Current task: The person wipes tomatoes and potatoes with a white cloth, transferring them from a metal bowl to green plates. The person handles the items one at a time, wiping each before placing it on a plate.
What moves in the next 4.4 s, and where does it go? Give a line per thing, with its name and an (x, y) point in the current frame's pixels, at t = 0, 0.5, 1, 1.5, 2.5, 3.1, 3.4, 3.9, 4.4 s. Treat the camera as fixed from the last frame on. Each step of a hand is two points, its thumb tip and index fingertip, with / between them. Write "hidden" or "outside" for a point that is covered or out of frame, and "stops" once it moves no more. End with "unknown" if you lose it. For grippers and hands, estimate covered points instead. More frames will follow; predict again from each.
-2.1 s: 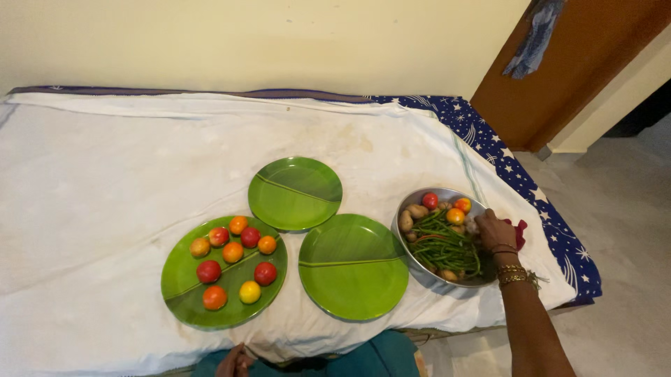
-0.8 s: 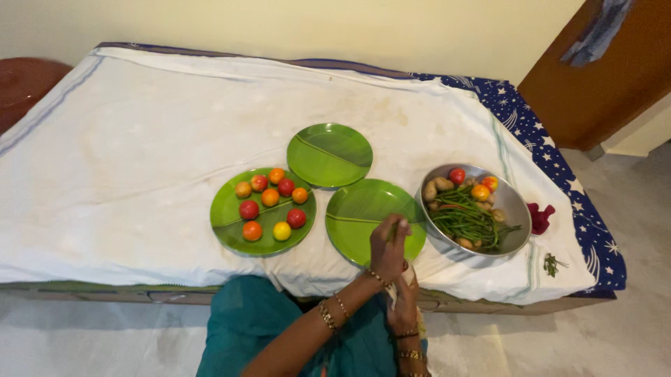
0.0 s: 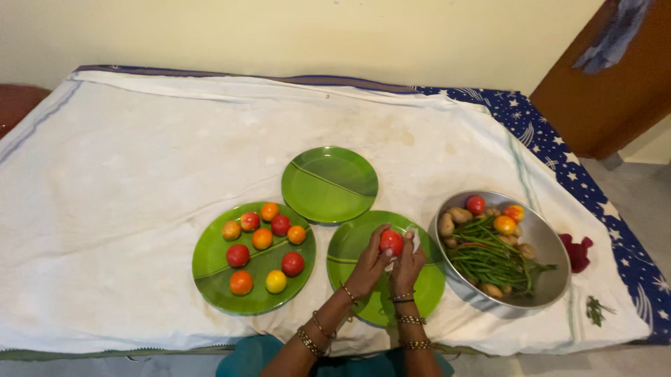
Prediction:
red tomato: (391, 243) (382, 236) (386, 242) (385, 237) (380, 238) (384, 252) (372, 242) (351, 225) hidden
small white cloth: (407, 246) (394, 248) (403, 245) (399, 243) (385, 248) (395, 249) (390, 249) (409, 244) (374, 233)
left hand: (390, 251)/(388, 227) (387, 242)/(388, 223) (392, 235)/(383, 230) (390, 232)/(385, 231) (374, 227)/(381, 233) (372, 226)/(385, 243) (385, 232)/(389, 241) (360, 218)/(354, 218) (369, 231)/(372, 223)
right hand: (409, 236)/(401, 235) (391, 241)/(394, 226) (404, 239)/(395, 234) (401, 234)/(390, 227) (386, 235)/(376, 229) (401, 231)/(384, 228) (397, 233)/(385, 231) (433, 233)/(419, 243) (411, 235)/(387, 215)

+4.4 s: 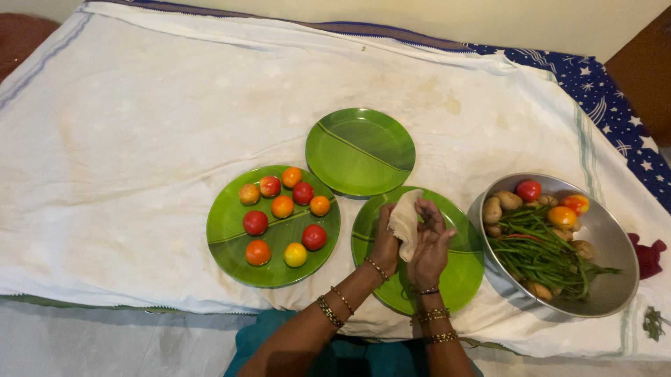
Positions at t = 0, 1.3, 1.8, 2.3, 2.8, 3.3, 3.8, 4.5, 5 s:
red tomato: hidden (419, 230) (421, 230) (415, 227) (404, 210) (421, 231) (423, 228) (421, 228) (418, 232)
small white cloth: (406, 220) (428, 234) (428, 237) (425, 222) (437, 226) (434, 233) stops
left hand: (400, 215)/(403, 206) (419, 241)/(426, 213) (419, 246)/(424, 216) (412, 241)/(421, 213) (415, 223)/(403, 195) (418, 244)/(424, 215) stops
right hand: (454, 228)/(425, 201) (440, 220)/(428, 222) (444, 222)/(429, 219) (428, 219)/(416, 215) (459, 223)/(442, 207) (446, 223)/(428, 219) (447, 221)/(430, 217) (437, 222)/(425, 218) (438, 222)/(426, 219)

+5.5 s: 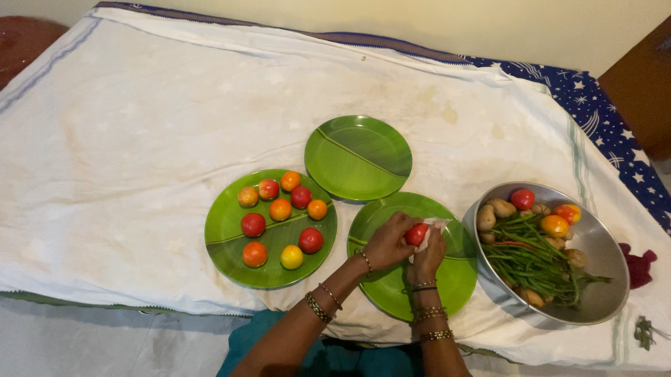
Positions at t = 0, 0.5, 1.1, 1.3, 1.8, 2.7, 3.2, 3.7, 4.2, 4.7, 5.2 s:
red tomato: (416, 235) (419, 234) (414, 231) (409, 233) (411, 225) (409, 225) (402, 217) (406, 221) (409, 224) (408, 232) (410, 235)
small white cloth: (427, 237) (430, 238) (427, 233) (427, 226) (427, 228) (417, 222) (415, 223) (404, 223) (417, 230) (415, 225) (421, 228)
left hand: (413, 248)/(420, 220) (414, 250)/(422, 222) (415, 247)/(421, 216) (408, 241)/(422, 216) (412, 243)/(412, 211) (405, 236)/(413, 211) (403, 230)/(401, 204) (395, 227)/(399, 207) (409, 242)/(406, 214) (406, 239)/(415, 214) (407, 246)/(417, 218)
right hand: (441, 224)/(424, 225) (439, 226)/(424, 224) (433, 223)/(424, 219) (425, 223)/(416, 218) (433, 222)/(417, 215) (411, 220)/(408, 215) (414, 222)/(409, 207) (415, 220)/(400, 206) (425, 220)/(413, 210) (419, 220)/(413, 213) (424, 219)/(417, 214)

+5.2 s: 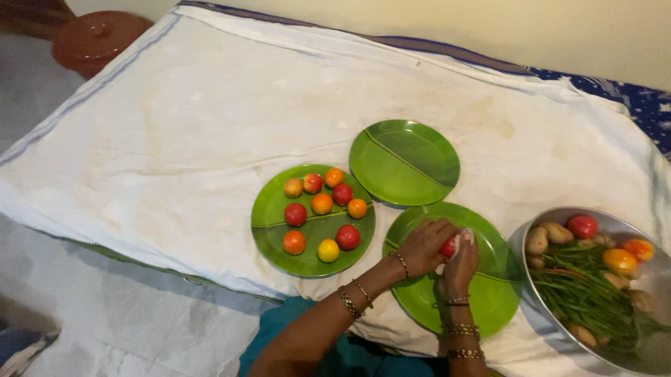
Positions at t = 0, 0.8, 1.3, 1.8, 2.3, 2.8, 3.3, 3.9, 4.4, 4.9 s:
red tomato: (449, 247) (411, 233) (328, 221) (321, 231) stops
yellow-orange tomato: (620, 261) (620, 261) (620, 261) (620, 261) (620, 261) (620, 261) (544, 259) (462, 258) (453, 252) (453, 262)
small white cloth: (460, 243) (443, 247) (439, 248) (437, 245) (494, 269) outside (624, 261) (463, 276) (477, 273) (473, 253)
left hand: (444, 258)/(459, 231) (409, 247)/(412, 218) (332, 226)/(319, 211) (369, 222)/(360, 209) (440, 253)/(439, 236) (439, 259)/(440, 240) (438, 257)/(438, 237) (458, 262)/(467, 245) (458, 261)/(456, 240) (455, 265)/(458, 253)
right hand: (466, 234)/(458, 228) (457, 233)/(447, 229) (452, 234)/(443, 231) (448, 233)/(439, 230) (490, 264)/(497, 257) outside (610, 255)/(634, 255) (475, 263)/(464, 259) (498, 270)/(489, 259) (482, 247)/(459, 237)

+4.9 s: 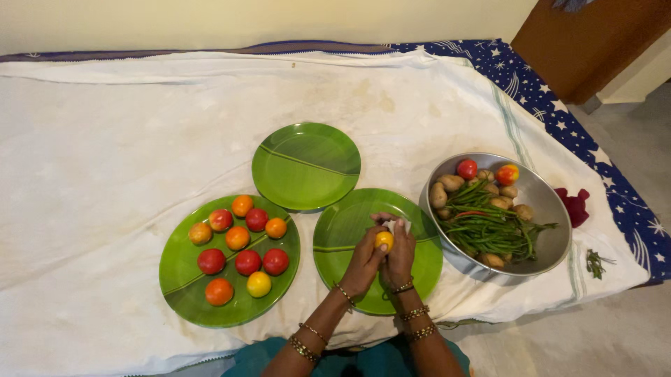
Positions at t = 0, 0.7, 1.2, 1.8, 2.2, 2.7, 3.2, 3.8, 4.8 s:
yellow-orange tomato: (384, 241) (365, 224) (375, 226) (381, 234) (380, 238) (380, 244) (383, 238) (377, 229) (372, 224)
small white cloth: (396, 227) (373, 235) (381, 238) (388, 240) (385, 243) (386, 244) (390, 239) (383, 236) (378, 232)
left hand: (386, 244)/(385, 231) (367, 227)/(369, 215) (370, 226)/(378, 221) (375, 230)/(383, 224) (379, 235)/(380, 225) (375, 230)/(383, 231) (390, 248)/(386, 226) (380, 245)/(383, 214) (371, 238)/(376, 215)
right hand: (402, 219)/(381, 217) (376, 231)/(373, 209) (392, 220)/(374, 208) (399, 220)/(381, 212) (396, 222)/(378, 217) (396, 220)/(376, 215) (399, 221)/(381, 210) (391, 219)/(378, 205) (383, 221)/(377, 214)

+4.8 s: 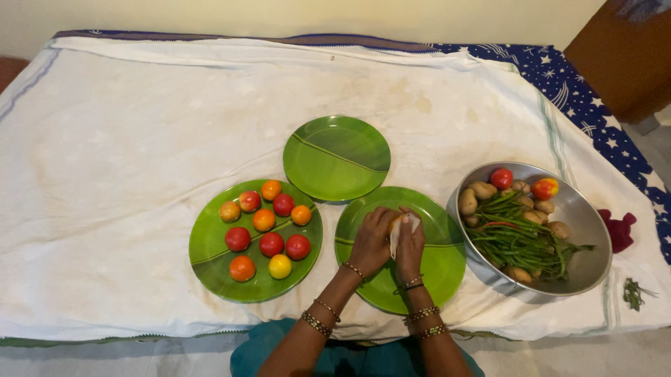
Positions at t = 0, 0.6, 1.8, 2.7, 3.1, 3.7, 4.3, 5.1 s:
yellow-orange tomato: (395, 223) (399, 232) (403, 226) (400, 226) (402, 225) (397, 228) (401, 222) (381, 212)
small white cloth: (402, 231) (406, 235) (410, 238) (404, 246) (409, 221) (409, 222) (409, 220) (413, 225)
left hand: (394, 236)/(401, 213) (397, 241)/(406, 218) (404, 238)/(407, 212) (399, 240)/(406, 212) (394, 238)/(405, 210) (399, 238)/(404, 210) (396, 237)/(400, 208) (387, 217)/(378, 198)
right hand: (408, 221)/(401, 214) (417, 217)/(405, 217) (421, 218)/(410, 215) (418, 218)/(404, 215) (402, 217)/(397, 214) (409, 215)/(398, 216) (397, 219)/(398, 213) (452, 219)/(424, 203)

